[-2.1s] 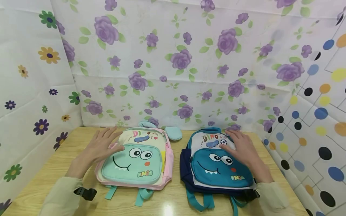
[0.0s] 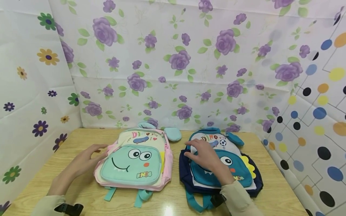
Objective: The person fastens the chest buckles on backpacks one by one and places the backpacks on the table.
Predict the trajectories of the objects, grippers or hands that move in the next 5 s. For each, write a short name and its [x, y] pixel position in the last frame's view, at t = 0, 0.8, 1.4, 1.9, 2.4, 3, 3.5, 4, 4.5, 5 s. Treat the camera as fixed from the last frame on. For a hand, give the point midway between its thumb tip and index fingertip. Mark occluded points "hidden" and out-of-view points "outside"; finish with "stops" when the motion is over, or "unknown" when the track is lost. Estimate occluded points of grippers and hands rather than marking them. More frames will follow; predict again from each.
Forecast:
pink and mint dinosaur backpack: [134, 159] [134, 159] [134, 159] [134, 159] [134, 159] [134, 160] [131, 159] [128, 158] [126, 157] [124, 155]
left hand: [107, 147] [106, 150] [106, 152] [107, 152] [108, 153] [109, 153] [108, 152] [106, 151] [103, 148] [100, 143]
right hand: [182, 148] [169, 153] [162, 157] [158, 160] [156, 161] [155, 162] [153, 162] [150, 162] [147, 161] [145, 161]

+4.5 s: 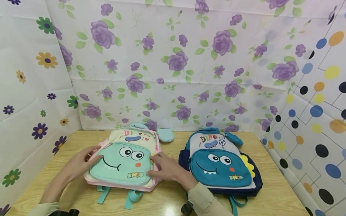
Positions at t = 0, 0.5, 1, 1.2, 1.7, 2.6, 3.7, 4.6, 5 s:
pink and mint dinosaur backpack: [125, 158] [123, 156] [121, 154] [121, 153] [119, 150] [120, 147] [122, 146] [126, 145] [130, 145]
left hand: [102, 150] [99, 145] [98, 140] [98, 138] [97, 134] [106, 126] [112, 123] [121, 120] [128, 119]
right hand: [146, 162] [144, 162] [143, 162] [142, 162] [140, 162] [135, 162] [143, 156] [148, 147] [149, 142]

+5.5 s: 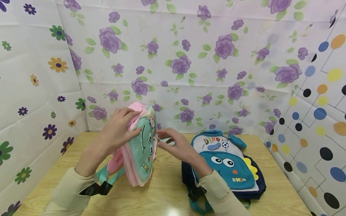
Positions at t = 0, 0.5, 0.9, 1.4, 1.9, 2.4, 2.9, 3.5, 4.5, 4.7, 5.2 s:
pink and mint dinosaur backpack: [138, 144] [143, 144] [146, 144] [150, 145] [156, 147] [161, 148] [166, 149] [167, 151] [162, 154] [160, 155] [153, 158]
left hand: [140, 120] [146, 121] [153, 121] [163, 123] [171, 122] [182, 130] [159, 136] [140, 148] [136, 154] [134, 155] [129, 157]
right hand: [155, 137] [160, 131] [163, 128] [168, 125] [172, 126] [179, 126] [187, 132] [193, 138] [189, 150] [188, 152] [180, 158]

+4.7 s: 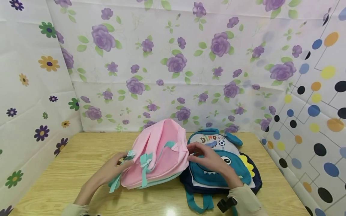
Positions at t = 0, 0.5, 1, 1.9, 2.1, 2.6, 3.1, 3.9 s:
pink and mint dinosaur backpack: [156, 154] [149, 158] [143, 160] [135, 161] stops
left hand: [130, 155] [126, 157] [121, 159] [114, 161] [114, 161] [116, 157] [121, 156] [121, 158]
right hand: [184, 151] [177, 157] [172, 161] [164, 167] [168, 163] [162, 155] [146, 154] [128, 158]

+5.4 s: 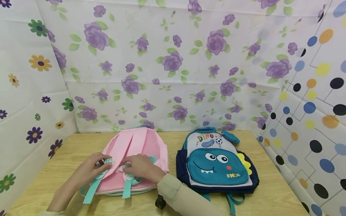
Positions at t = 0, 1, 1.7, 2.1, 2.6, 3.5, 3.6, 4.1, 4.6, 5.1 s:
left hand: [113, 160] [113, 159] [114, 160] [114, 160] [117, 156] [120, 157] stops
right hand: [122, 165] [125, 166] [128, 163] [129, 160] [126, 157] [125, 156] [126, 155] [127, 155] [126, 155] [124, 154]

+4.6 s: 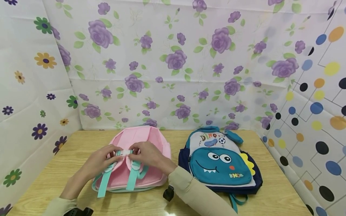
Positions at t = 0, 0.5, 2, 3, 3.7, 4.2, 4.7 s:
left hand: [123, 153] [123, 152] [146, 152] [163, 150] [175, 152] [178, 154] [181, 154]
right hand: [129, 152] [127, 152] [158, 146] [189, 143] [212, 147] [225, 150] [234, 155]

